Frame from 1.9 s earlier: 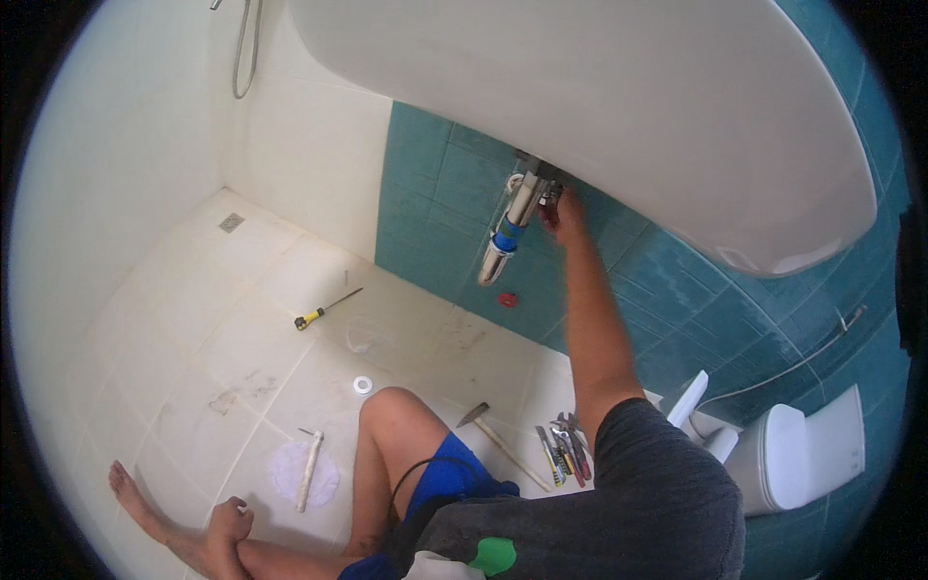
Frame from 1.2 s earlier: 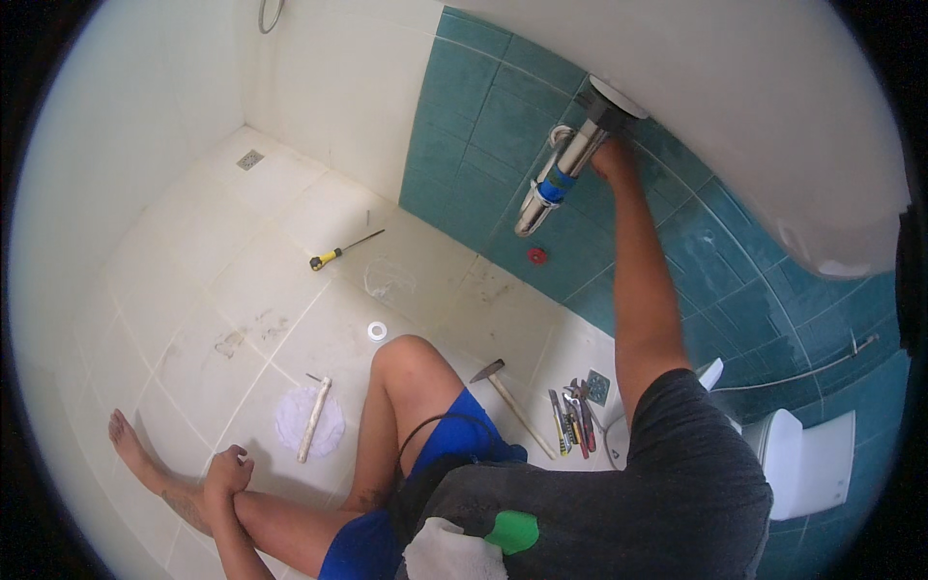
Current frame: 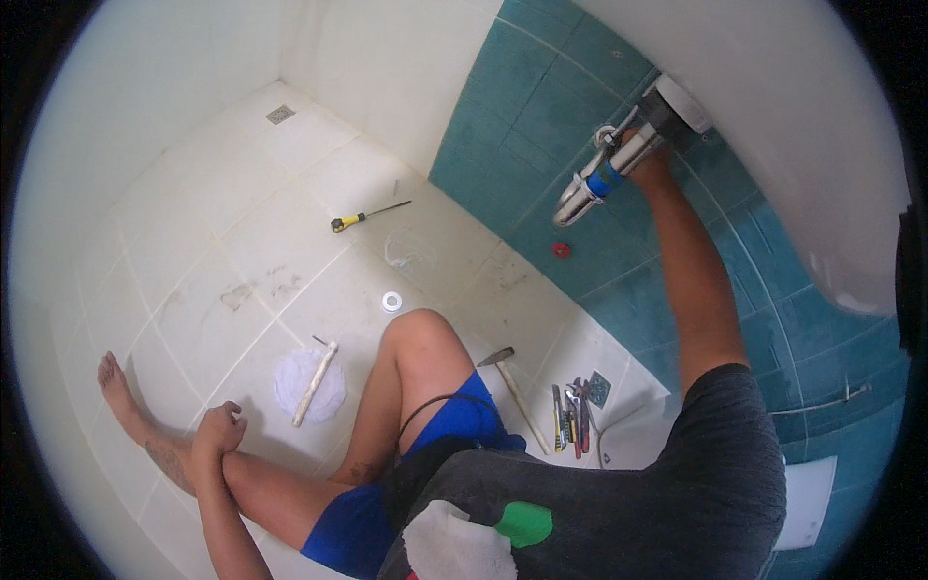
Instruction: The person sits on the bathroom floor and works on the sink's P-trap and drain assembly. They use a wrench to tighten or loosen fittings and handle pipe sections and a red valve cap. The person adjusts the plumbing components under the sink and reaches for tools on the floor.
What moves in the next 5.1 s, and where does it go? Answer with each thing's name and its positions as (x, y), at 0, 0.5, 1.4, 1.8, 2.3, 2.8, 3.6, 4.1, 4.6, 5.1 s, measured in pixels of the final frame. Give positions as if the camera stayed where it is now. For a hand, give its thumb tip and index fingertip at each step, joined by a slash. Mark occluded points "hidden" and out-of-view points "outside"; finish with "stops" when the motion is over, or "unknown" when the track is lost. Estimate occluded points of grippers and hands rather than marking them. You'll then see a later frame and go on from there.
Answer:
left hand: (242, 420)/(234, 411) (241, 418)/(235, 408) (239, 424)/(232, 414) (244, 414)/(237, 404) (239, 421)/(233, 412) (238, 422)/(231, 415) (236, 445)/(231, 442) (243, 433)/(236, 426) stops
right hand: (616, 136)/(629, 132) (635, 147)/(644, 148) (623, 132)/(638, 124) (633, 140)/(645, 134) (644, 136)/(631, 141) (629, 136)/(637, 128) (644, 160)/(643, 148) (632, 161)/(637, 156) (641, 147)/(650, 150) (648, 148)/(656, 147)

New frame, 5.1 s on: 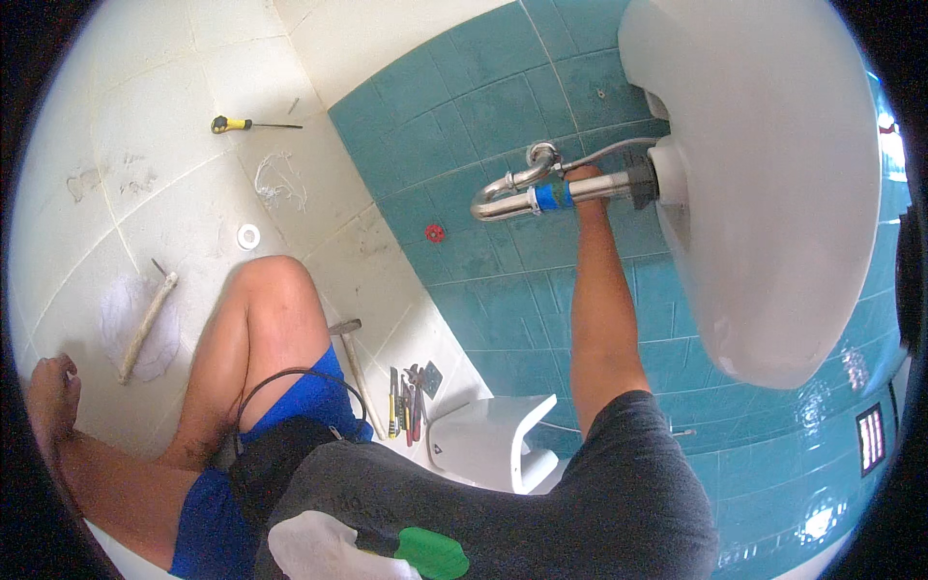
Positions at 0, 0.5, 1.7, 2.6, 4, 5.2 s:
red round valve handle: (435, 232) (435, 232) (435, 232) (427, 231) (442, 232) (454, 239)
right hand: (565, 175)/(570, 178) (557, 160)/(559, 166) (570, 183)/(553, 193) (422, 217)/(422, 234) (443, 228)/(437, 230) (534, 194)/(508, 191)

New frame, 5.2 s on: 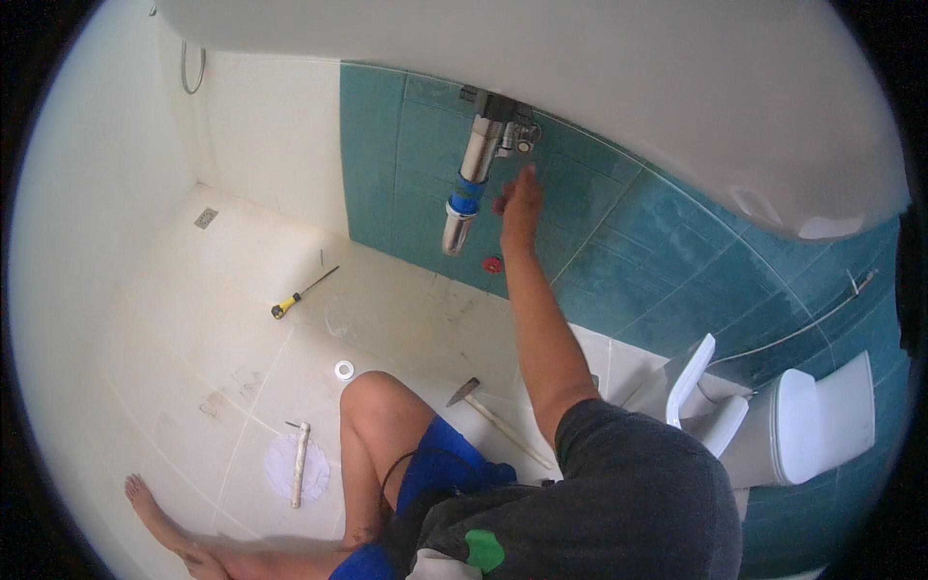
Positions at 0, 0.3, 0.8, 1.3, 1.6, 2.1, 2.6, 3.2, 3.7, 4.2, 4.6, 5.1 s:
left hand: (194, 542)/(192, 557) (192, 533)/(192, 547) (193, 538)/(190, 551) (194, 542)/(191, 555) (193, 533)/(188, 547) (191, 534)/(188, 547) (192, 537)/(179, 540) (192, 538)/(182, 548) (197, 537)/(186, 546) (198, 533)/(187, 540) (200, 524)/(187, 530) (194, 521)/(181, 525)
right hand: (526, 171)/(508, 186) (512, 258)/(496, 266) (496, 253)/(488, 258) (509, 230)/(517, 233) (546, 135)/(530, 147) (540, 142)/(524, 135) (519, 231)/(507, 245) (496, 255)/(486, 261) (494, 252)/(488, 260) (477, 259)/(492, 269) (509, 254)/(492, 258) (483, 257)/(496, 268)

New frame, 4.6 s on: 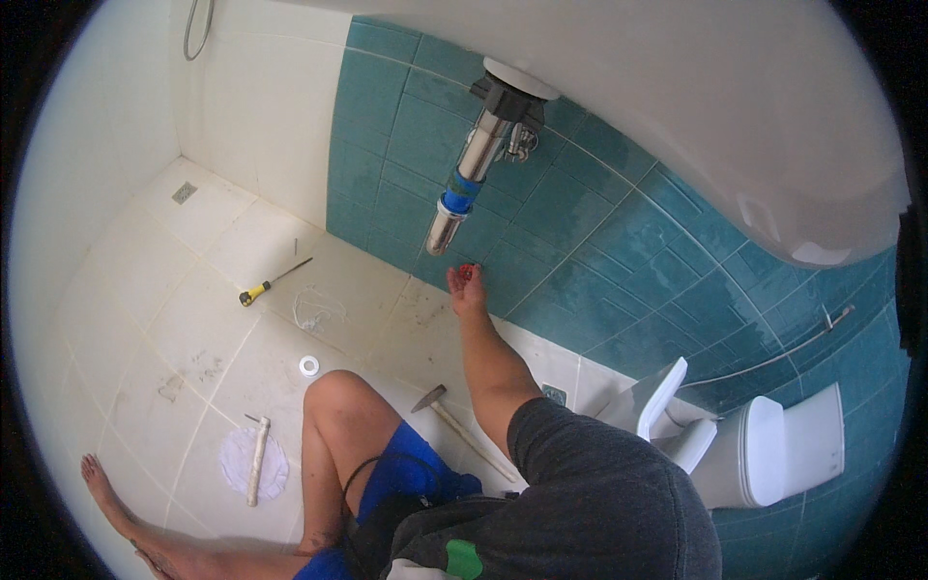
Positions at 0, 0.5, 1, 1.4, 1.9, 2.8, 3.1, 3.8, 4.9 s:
left hand: (154, 518)/(142, 523) (148, 514)/(136, 517) (147, 503)/(134, 505) (142, 500)/(128, 502) (144, 499)/(129, 500) (144, 514)/(128, 513) (142, 507)/(126, 506) (137, 523)/(111, 512) (284, 394)/(303, 368)
right hand: (482, 264)/(465, 267) (455, 265)/(468, 277) (457, 259)/(471, 272) (461, 253)/(454, 267) (455, 260)/(454, 278) (469, 281)/(444, 278) (469, 260)/(459, 262) (425, 299)/(421, 280) (253, 381)/(235, 375)

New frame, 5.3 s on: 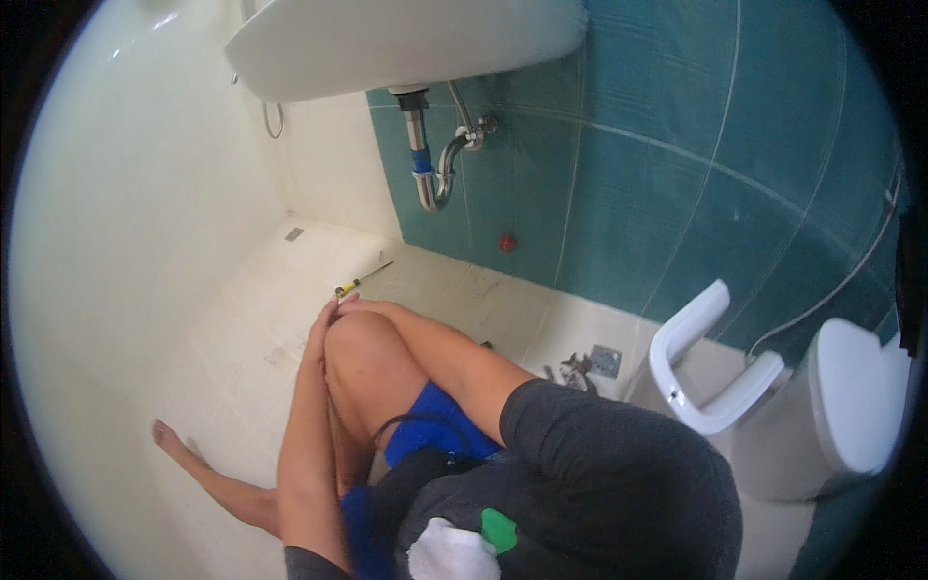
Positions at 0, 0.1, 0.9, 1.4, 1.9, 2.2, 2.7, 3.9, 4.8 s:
left hand: (335, 297)/(358, 298) (335, 296)/(359, 297) (337, 296)/(360, 294) (335, 295)/(358, 294) (328, 297)/(351, 295) (323, 300)/(345, 297) (334, 299)/(360, 306) (345, 311)/(364, 325) (343, 311)/(365, 325)
right hand: (329, 299)/(324, 309) (332, 298)/(327, 308) (326, 302)/(325, 313) (325, 300)/(324, 311) (322, 300)/(321, 312) (319, 302)/(318, 315) (330, 287)/(333, 291) (491, 120)/(480, 129) (496, 128)/(490, 131)

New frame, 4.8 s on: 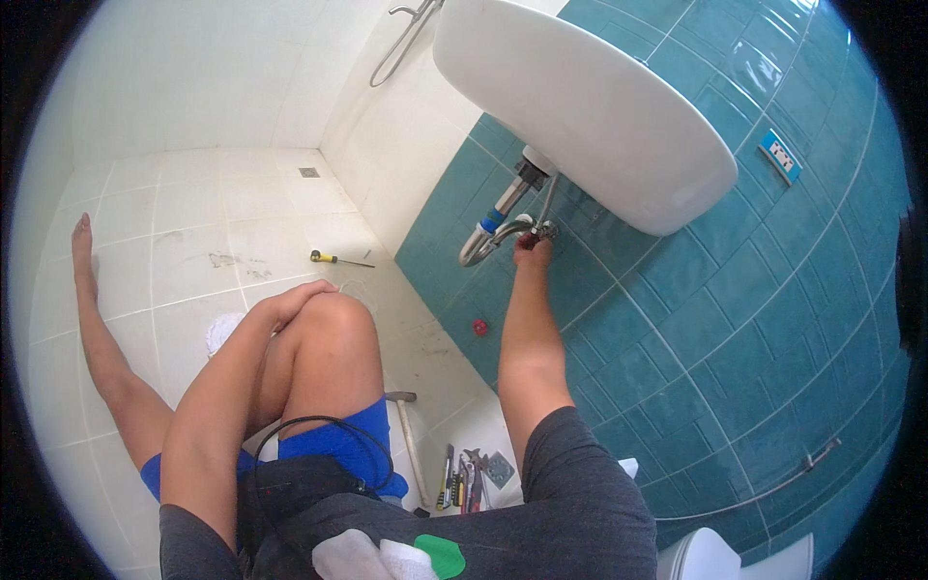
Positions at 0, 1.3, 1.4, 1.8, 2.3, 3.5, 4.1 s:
left hand: (336, 285)/(341, 309) (322, 285)/(328, 310) (338, 275)/(345, 301) (337, 285)/(345, 309) (341, 300)/(349, 318) (320, 316)/(321, 337) (319, 321)/(321, 343)
right hand: (544, 230)/(539, 229) (412, 329)/(411, 337) (449, 314)/(445, 321) (531, 225)/(543, 230) (538, 217)/(543, 213) (566, 214)/(566, 219) (576, 224)/(582, 228)

